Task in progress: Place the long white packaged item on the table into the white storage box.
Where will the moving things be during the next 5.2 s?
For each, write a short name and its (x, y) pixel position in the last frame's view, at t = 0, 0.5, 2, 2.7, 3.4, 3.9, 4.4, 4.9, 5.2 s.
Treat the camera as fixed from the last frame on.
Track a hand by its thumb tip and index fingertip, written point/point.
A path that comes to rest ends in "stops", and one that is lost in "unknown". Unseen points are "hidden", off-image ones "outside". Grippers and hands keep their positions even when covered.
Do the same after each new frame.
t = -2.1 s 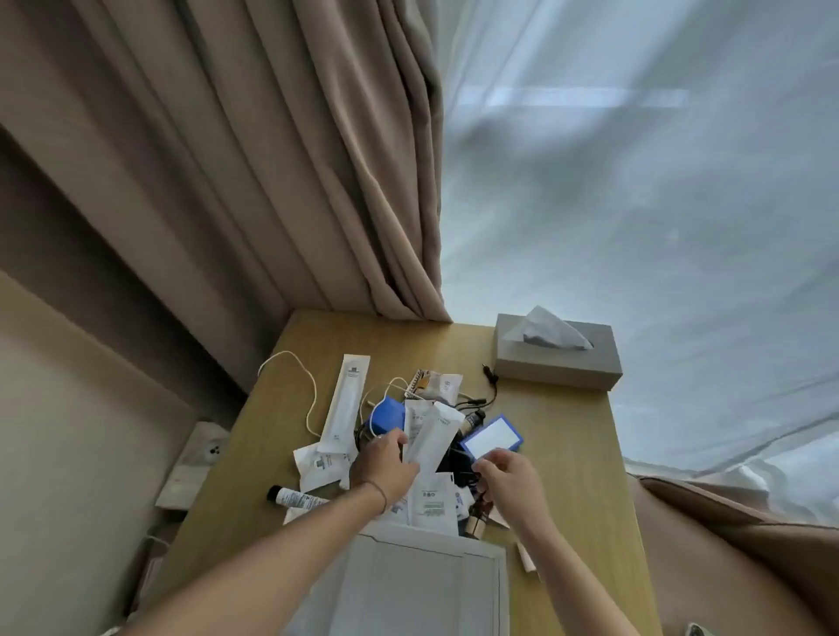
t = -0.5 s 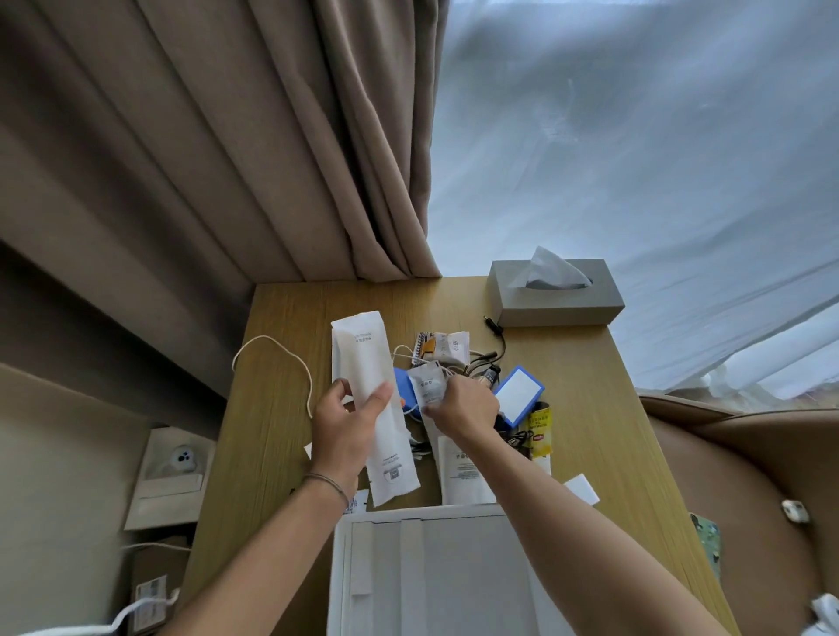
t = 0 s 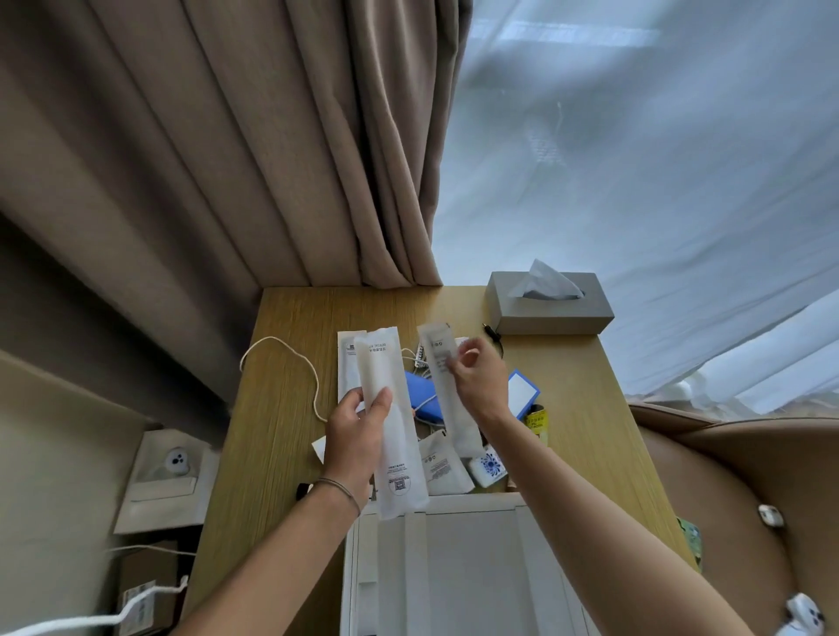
long white toiletry packet: (391, 422) (385, 472) (395, 584) (418, 589) (493, 587) (500, 595) (515, 614) stops
long translucent white packet: (450, 391) (463, 427) (449, 606) (456, 599) stops
long white packet with logo: (347, 361) (347, 361) (347, 361) (347, 361) (347, 361) (347, 361) (347, 361) (347, 361) (351, 379)
left hand: (389, 390)/(391, 391) (382, 459)/(389, 450) (394, 582)/(406, 563) (421, 595)/(432, 579) (495, 598)/(499, 584) (506, 585)/(490, 580) (430, 506)/(435, 509) (331, 435)/(336, 431) (314, 451)/(317, 451)
right hand: (446, 354)/(457, 355) (471, 398)/(460, 378) (454, 576)/(468, 587) (440, 586)/(461, 575) (554, 547)/(543, 548) (534, 542)/(522, 547) (459, 443)/(448, 449) (370, 383)/(360, 384) (346, 387)/(358, 358)

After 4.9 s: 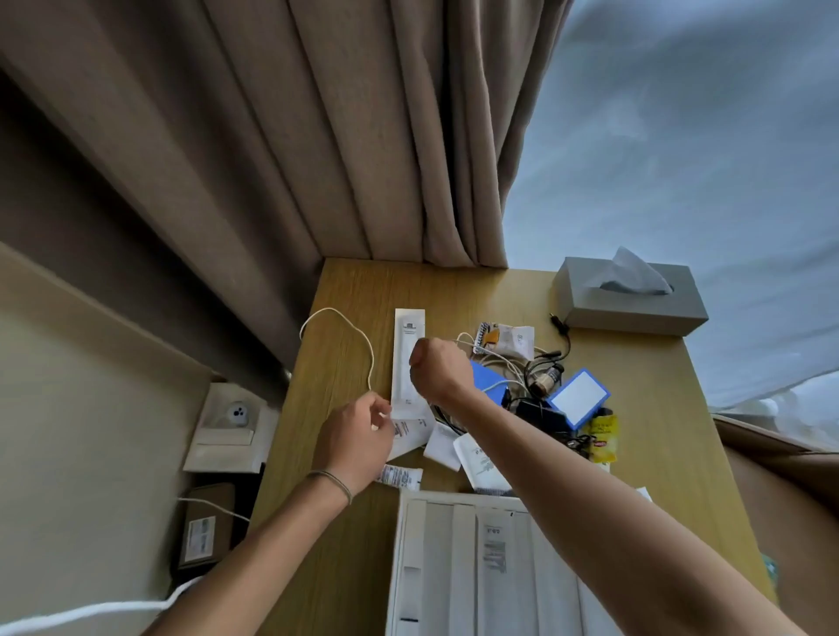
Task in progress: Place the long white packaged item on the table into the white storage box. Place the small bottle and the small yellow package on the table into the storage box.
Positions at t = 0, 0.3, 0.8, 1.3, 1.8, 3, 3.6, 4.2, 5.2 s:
long white packet with logo: (408, 357) (406, 358) (407, 347) (453, 356) (492, 423) (526, 600) (527, 620) outside outside
small white sachet: (409, 434) (409, 434) (398, 428) (410, 424) (395, 397) (495, 551) (503, 578) (550, 561) (555, 570)
left hand: (387, 416)/(392, 412) (367, 429)/(371, 430) (363, 433)/(370, 428) (402, 435)/(395, 405) (387, 412)/(380, 410) (497, 545)/(506, 542) (506, 590)/(508, 570) (553, 571)/(543, 562) (535, 499)/(534, 502)
right hand: (427, 366)/(417, 366) (401, 367)/(415, 337) (404, 362)/(415, 354) (448, 346)/(440, 360) (483, 429)/(483, 407) (530, 606)/(531, 588) (554, 582)/(568, 597) (618, 589)/(607, 594) (628, 504)/(637, 480)

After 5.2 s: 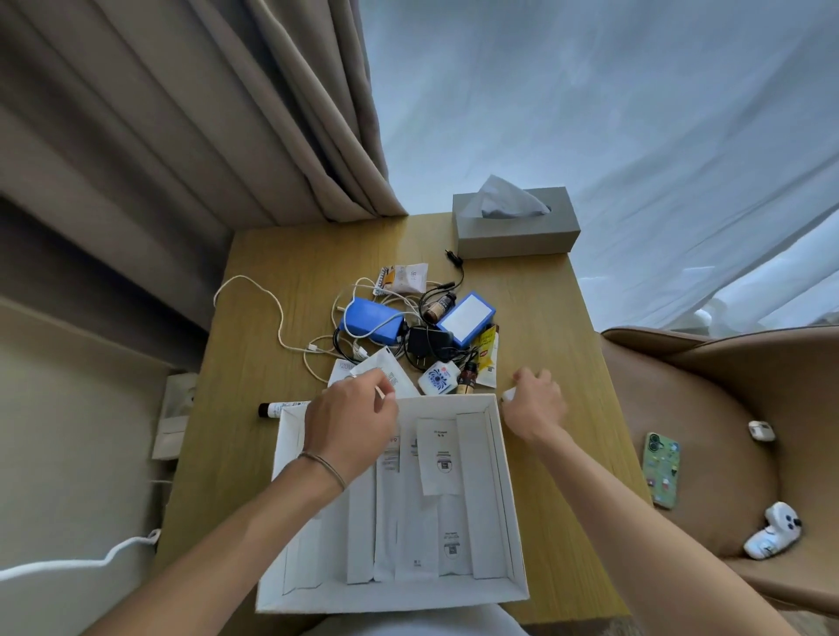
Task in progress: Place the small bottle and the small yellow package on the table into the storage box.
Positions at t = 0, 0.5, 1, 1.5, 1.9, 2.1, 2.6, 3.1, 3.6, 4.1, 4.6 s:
small white charger: (510, 395) (506, 374) (516, 373) (485, 380) (396, 426) (364, 442) (355, 438) (347, 435) (339, 432) stops
white charger with blue pattern: (439, 379) (439, 379) (445, 375) (440, 339) (377, 341) (317, 340) (250, 387) (308, 459) (318, 469) (327, 476) (335, 483)
left hand: (386, 390)/(388, 394) (414, 364)/(420, 360) (456, 384)/(434, 369) (451, 355)/(425, 335) (391, 357)/(361, 353) (334, 352)/(309, 354) (256, 397)/(244, 395) (316, 473)/(291, 457) (347, 485)/(333, 457) (354, 481)/(339, 450) (285, 410)/(290, 397)
right hand: (508, 399)/(517, 378) (502, 366)/(498, 366) (511, 356)/(507, 359) (481, 371)/(471, 378) (398, 432)/(388, 432) (358, 456)/(357, 456) (320, 444)/(339, 448) (346, 423)/(351, 447) (380, 433)/(372, 446) (369, 423)/(363, 440) (343, 369)/(331, 365)

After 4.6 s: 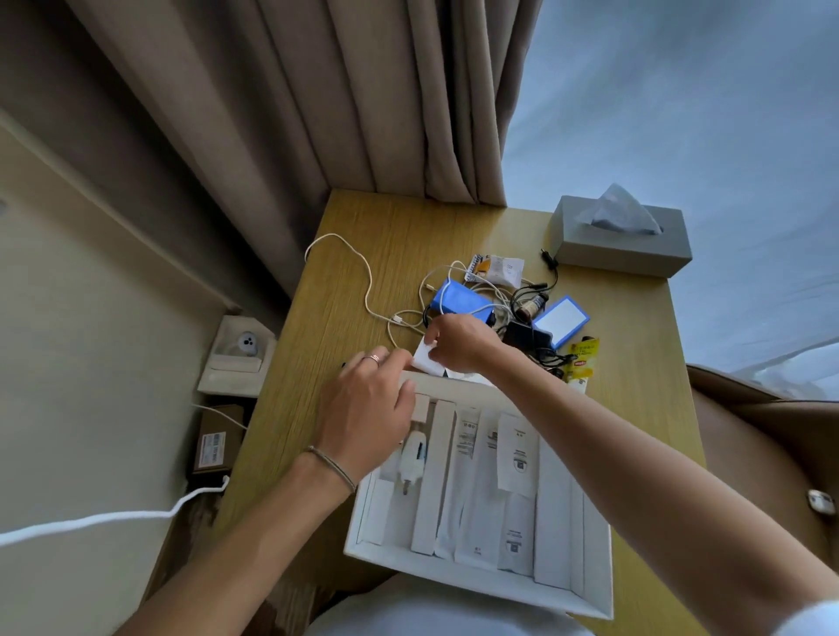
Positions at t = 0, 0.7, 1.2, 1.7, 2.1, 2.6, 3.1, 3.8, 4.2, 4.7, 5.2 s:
large white square charger: (427, 357) (426, 363) (424, 368) (455, 357) (439, 473) (405, 523) (393, 529) (397, 525) stops
white printed tube with black cap: (366, 372) (367, 370) (380, 376) (385, 373) (372, 382) (364, 400) (367, 393) (488, 496) (509, 508) (501, 532) (501, 532)
left hand: (407, 377)/(411, 365) (347, 360)/(351, 360) (357, 376)/(370, 358) (368, 385)/(375, 367) (364, 402)/(366, 381) (357, 423)/(356, 400) (364, 413)/(357, 390) (502, 513)/(495, 455) (529, 529)/(520, 465) (521, 480)/(527, 455) (520, 375)/(530, 371)
right hand: (440, 348)/(426, 341) (424, 349)/(434, 348) (418, 355)/(435, 334) (461, 380)/(474, 348) (420, 469)/(430, 459) (406, 512)/(419, 517) (379, 507)/(404, 506) (542, 463)/(532, 465) (557, 461)/(545, 461) (605, 390)/(589, 391) (591, 351)/(599, 338)

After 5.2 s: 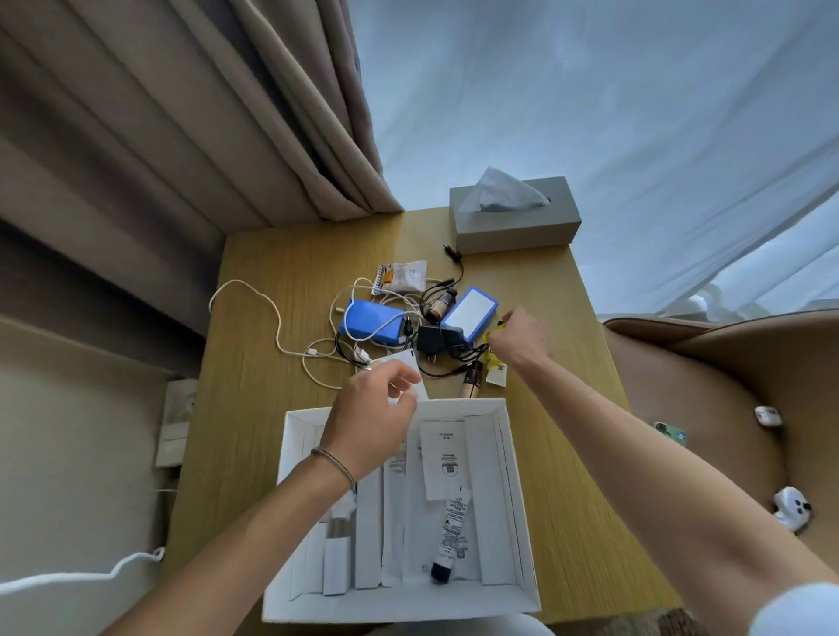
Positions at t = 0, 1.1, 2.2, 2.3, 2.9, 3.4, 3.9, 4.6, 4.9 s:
small white printed sachet: (404, 368) (406, 378) (362, 421) (367, 443) (384, 453) (387, 454) (398, 470) stops
small yellow tea packet: (494, 348) (465, 364) (407, 550) (405, 543) stops
white tube with black cap: (497, 374) (497, 374) (497, 374) (497, 374) (497, 374) (497, 374) (497, 374) (502, 346) (529, 349)
left hand: (407, 387)/(418, 380) (398, 367)/(399, 351) (337, 423)/(336, 414) (347, 442)/(348, 434) (371, 494)/(388, 483) (389, 488)/(409, 477) (416, 404)/(427, 398) (458, 366)/(464, 372) (469, 371)/(454, 373)
right hand: (499, 336)/(506, 321) (468, 354)/(465, 347) (416, 515)/(406, 524) (417, 495)/(411, 508) (455, 475)/(439, 481) (445, 438)/(427, 446) (486, 348)/(478, 353) (504, 354)/(515, 345) (536, 362)/(541, 358)

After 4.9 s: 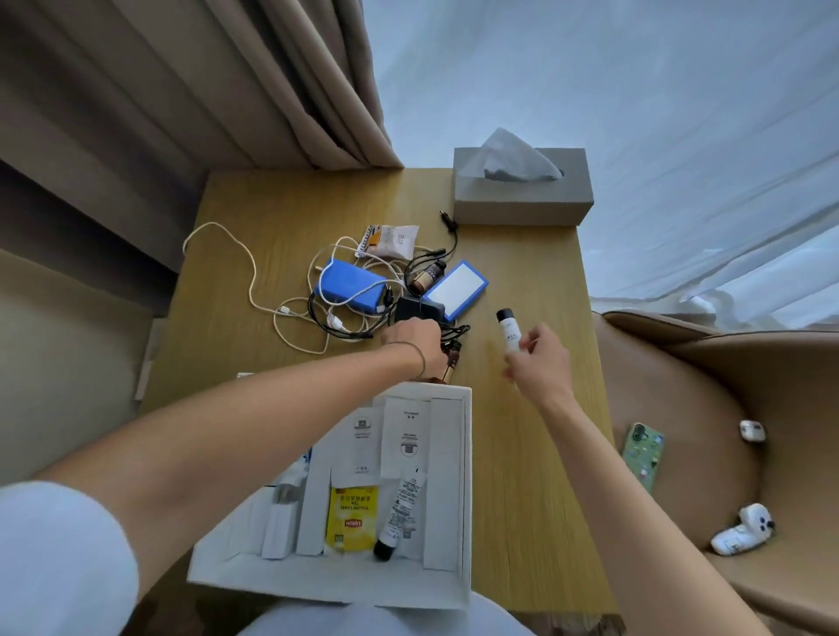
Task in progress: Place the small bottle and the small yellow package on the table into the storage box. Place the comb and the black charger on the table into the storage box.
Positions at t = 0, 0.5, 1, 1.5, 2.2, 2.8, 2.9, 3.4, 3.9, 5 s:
white tube with black cap: (511, 337) (528, 375) (483, 426) (406, 469) hidden hidden hidden (428, 502) stops
small brown bottle: (448, 362) (460, 356) (446, 333) (365, 395) (374, 494) (389, 519) stops
small brown bottle: (426, 277) (426, 277) (426, 277) (426, 277) (426, 277) (426, 277) (426, 277) (426, 277) hidden (401, 279)
left hand: (444, 353)/(427, 352) (462, 366)/(442, 359) (454, 332)/(423, 347) (363, 400)/(352, 409) (373, 504)/(352, 506) (392, 523)/(362, 526) (383, 507)/(359, 521) (346, 352)/(345, 348) (343, 284)/(348, 277) (380, 255)/(392, 229)
right hand: (516, 352)/(521, 349) (514, 388)/(548, 382) (455, 401)/(451, 414) (379, 458)/(392, 425) (417, 479)/(416, 452) (407, 452)/(401, 431) (403, 442)/(397, 425) (409, 306)/(400, 309) (425, 279)/(431, 269) (403, 269)/(406, 259)

